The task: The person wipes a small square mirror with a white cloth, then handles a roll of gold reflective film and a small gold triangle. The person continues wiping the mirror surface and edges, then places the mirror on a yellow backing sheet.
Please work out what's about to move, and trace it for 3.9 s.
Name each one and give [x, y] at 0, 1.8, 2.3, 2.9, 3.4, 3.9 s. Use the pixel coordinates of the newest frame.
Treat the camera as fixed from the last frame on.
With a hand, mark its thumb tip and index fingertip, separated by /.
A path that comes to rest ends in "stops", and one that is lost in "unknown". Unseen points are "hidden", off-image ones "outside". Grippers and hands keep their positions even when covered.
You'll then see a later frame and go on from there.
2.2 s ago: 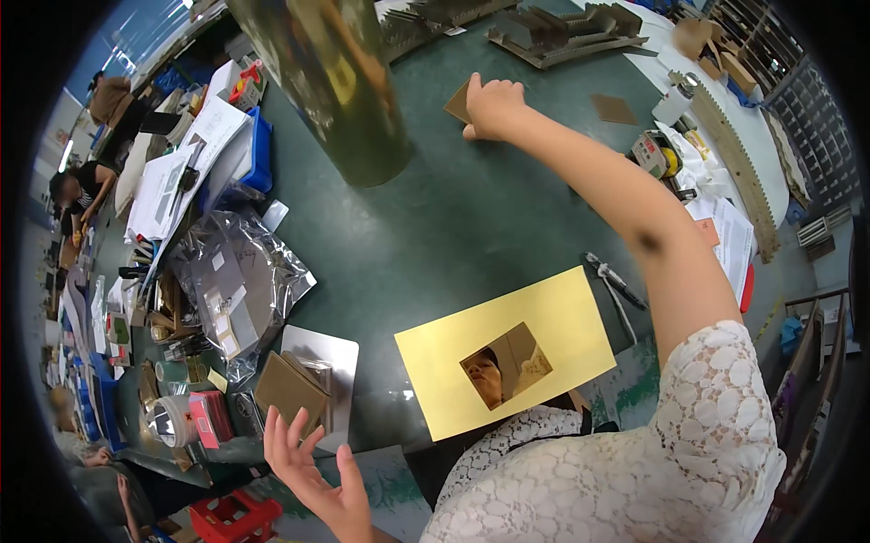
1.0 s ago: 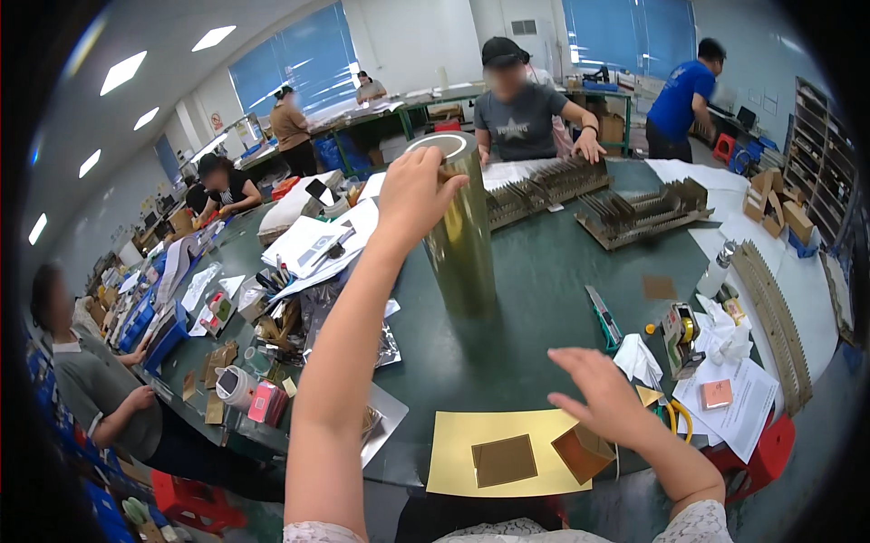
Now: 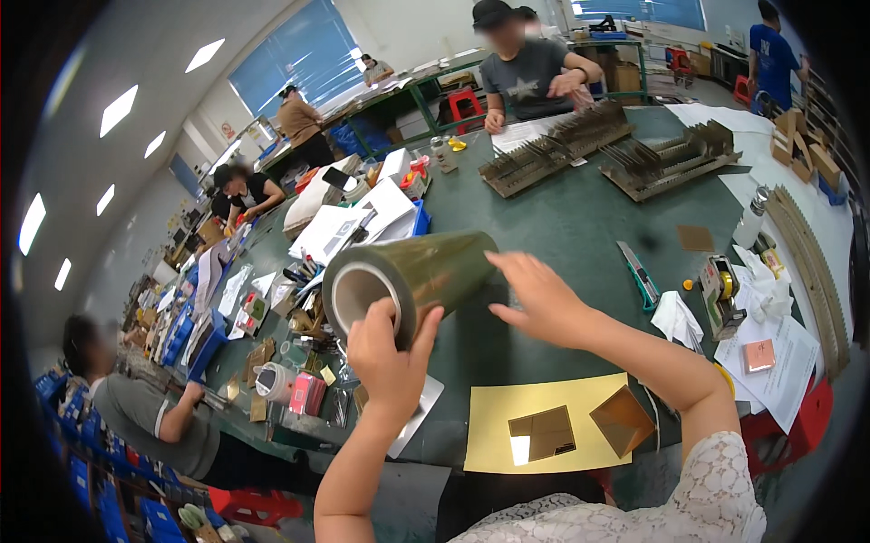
roll of gold reflective film: [412, 281] [507, 295] [506, 294] [510, 284] [529, 273] [532, 283]
teal utility knife: [639, 276] [631, 264] [749, 300] [759, 302] stops
left hand: [437, 312]/[402, 305] [485, 334]/[503, 263] [492, 326]/[508, 258] [506, 304]/[528, 255] [557, 302]/[561, 247] [583, 318]/[586, 341]
right hand: [497, 303]/[489, 254] [633, 289]/[641, 271] [751, 318]/[760, 293] [621, 300]/[608, 257] [627, 257]/[608, 238] [631, 278]/[611, 253]

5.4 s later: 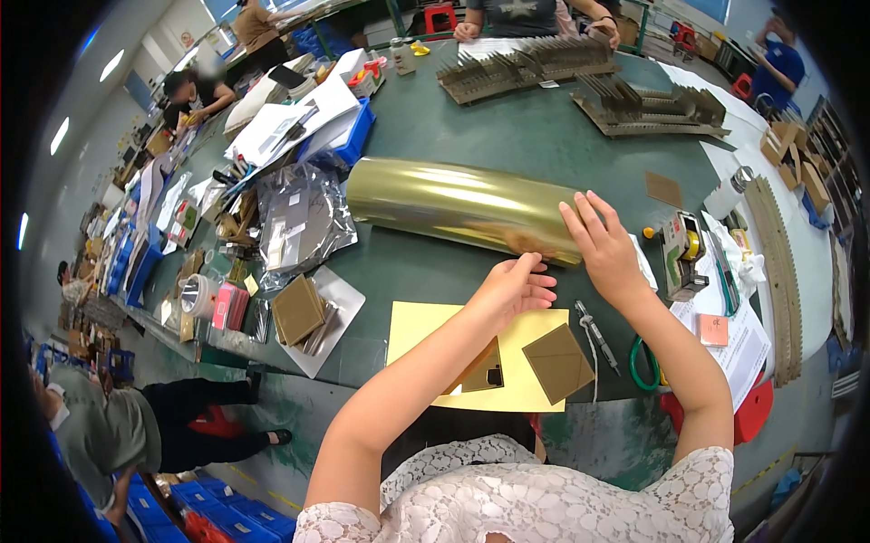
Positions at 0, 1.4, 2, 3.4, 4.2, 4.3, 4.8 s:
roll of gold reflective film: [468, 209] [472, 207] [475, 178] [475, 188] [475, 185] [474, 185] [482, 162]
left hand: [537, 254]/[542, 267] [553, 267]/[560, 276] [540, 249]/[544, 257] [505, 223]/[513, 238] [484, 226]/[497, 239] [479, 228]/[493, 240] [471, 253]/[484, 259]
right hand: [586, 236]/[564, 203] [588, 243]/[569, 210] [589, 206]/[575, 176] [539, 253]/[545, 250] [503, 216]/[488, 181] [500, 205]/[487, 167] [509, 132]/[514, 113]

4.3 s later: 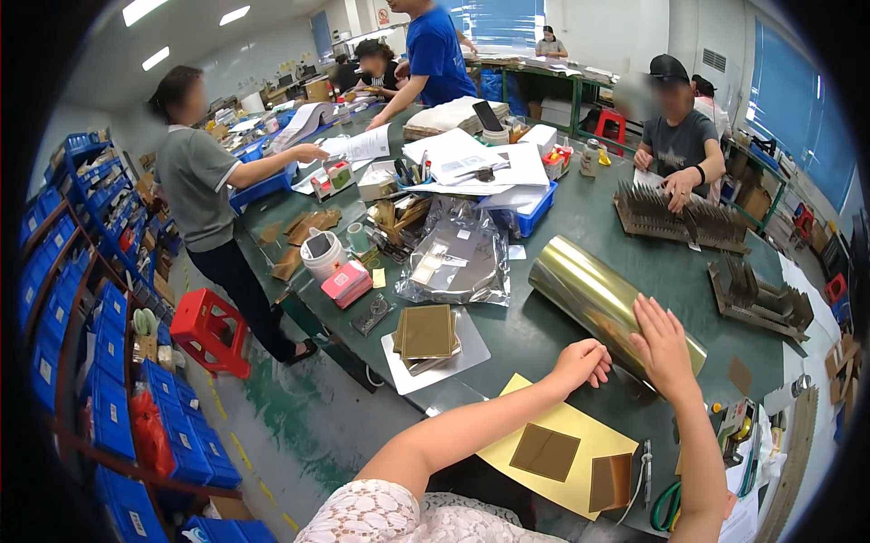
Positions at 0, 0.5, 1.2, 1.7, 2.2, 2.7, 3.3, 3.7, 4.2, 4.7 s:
roll of gold reflective film: [614, 310] [625, 292] [640, 279] [640, 276] [634, 279] [631, 283] [641, 293] stops
left hand: [603, 347]/[606, 362] [588, 364]/[594, 373] [592, 371]/[595, 384] [591, 391]/[595, 404] [594, 403]/[599, 419] [539, 419]/[541, 425] [562, 502]/[592, 449] [550, 500]/[582, 450] [502, 472]/[526, 410] [506, 475]/[540, 413]
right hand: [634, 338]/[639, 304] [659, 279]/[667, 264] [664, 260]/[669, 249] [663, 256]/[664, 259] [700, 281]/[725, 276] [714, 291]/[702, 307] [656, 465]/[678, 436] [673, 486]/[691, 464] [623, 488]/[636, 466] [602, 485]/[613, 463]

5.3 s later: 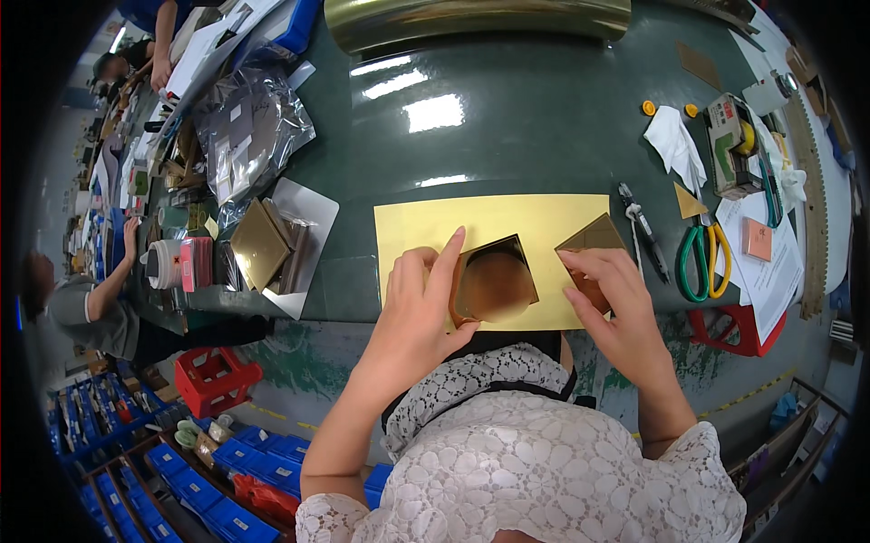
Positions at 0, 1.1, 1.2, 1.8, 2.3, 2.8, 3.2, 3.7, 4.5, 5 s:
gold square mirror with border: [491, 282] [479, 292] [477, 292] [467, 292] [466, 292] [451, 259] [478, 275] [468, 335] [430, 266] [428, 261]
left hand: [466, 326]/[459, 231] [470, 345]/[422, 236] [468, 342]/[414, 232] [467, 339]/[384, 227] [468, 340]/[403, 223] [457, 313]/[360, 211] [480, 319]/[414, 212] [372, 270]/[448, 255] [371, 247]/[451, 215] [366, 243]/[430, 202]
right hand: [571, 297]/[567, 256] [530, 324]/[509, 219] [530, 325]/[509, 218] [524, 323]/[505, 211] [521, 329]/[503, 210] [614, 248]/[629, 176] [551, 317]/[526, 222] [535, 324]/[459, 288] [548, 279]/[529, 197] [551, 285]/[533, 227]

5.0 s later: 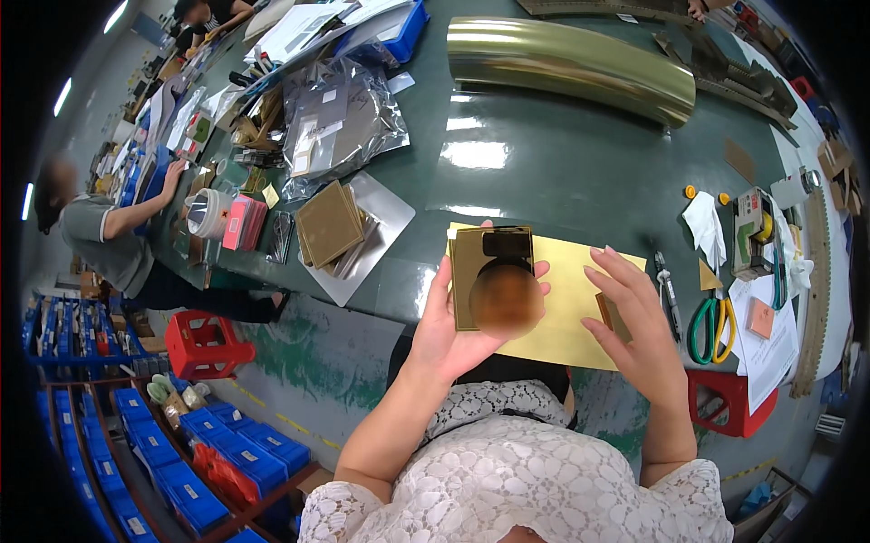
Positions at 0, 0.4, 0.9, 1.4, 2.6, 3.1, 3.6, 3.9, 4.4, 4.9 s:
gold square mirror with border: [495, 280] [492, 274] [488, 273] [472, 270] [492, 258] [502, 261] [498, 272] [515, 281] [505, 271] [508, 272]
white wiping cloth: [704, 228] [704, 228] [704, 228] [704, 228] [772, 281] [617, 298] [613, 254] [608, 272] [557, 273] [524, 241]
left hand: [441, 251]/[502, 231] [438, 248]/[496, 223] [431, 248]/[501, 229] [422, 247]/[467, 219] [432, 230]/[496, 202] [442, 232]/[504, 202] [433, 239]/[495, 203] [444, 241]/[515, 205] [445, 240]/[509, 209] [450, 248]/[509, 225]
right hand: [590, 323]/[589, 270] [589, 324]/[587, 280] [584, 325]/[581, 283] [734, 234]/[734, 231] [811, 263]/[794, 243] [626, 322]/[619, 297] [615, 264]/[615, 246] [588, 290]/[590, 267] [574, 312]/[556, 278] [538, 282]/[520, 249]

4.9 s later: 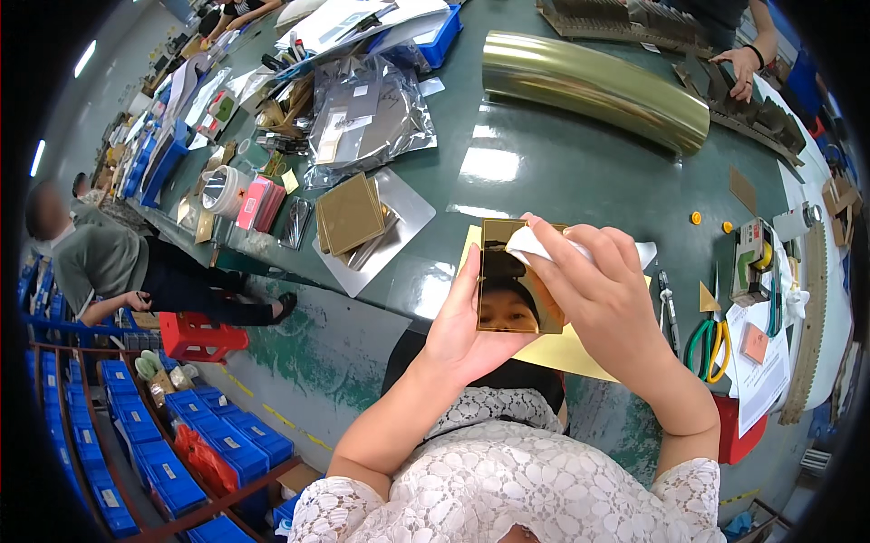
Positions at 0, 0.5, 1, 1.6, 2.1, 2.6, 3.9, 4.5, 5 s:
gold square mirror with border: [523, 276] [520, 270] [511, 264] [524, 273] [520, 266] [504, 253] [520, 269] [506, 255] [498, 253]
white wiping cloth: [544, 246] [540, 305] [541, 344] [528, 250] [524, 316] [533, 358] [522, 279] [519, 350] [531, 350]
left hand: [471, 248]/[528, 232] [469, 239]/[528, 216] [460, 237]/[514, 209] [476, 244]/[525, 216] [472, 238]/[526, 213] [453, 228]/[506, 200] [475, 242]/[522, 216] [459, 232]/[518, 213] [448, 229]/[511, 206]
right hand: [552, 287]/[539, 254] [547, 339]/[543, 317] [538, 373]/[537, 359] [537, 292]/[523, 256] [534, 354]/[524, 328] [535, 388]/[527, 369] [529, 319]/[515, 285] [517, 377]/[513, 361] [534, 383]/[529, 365]

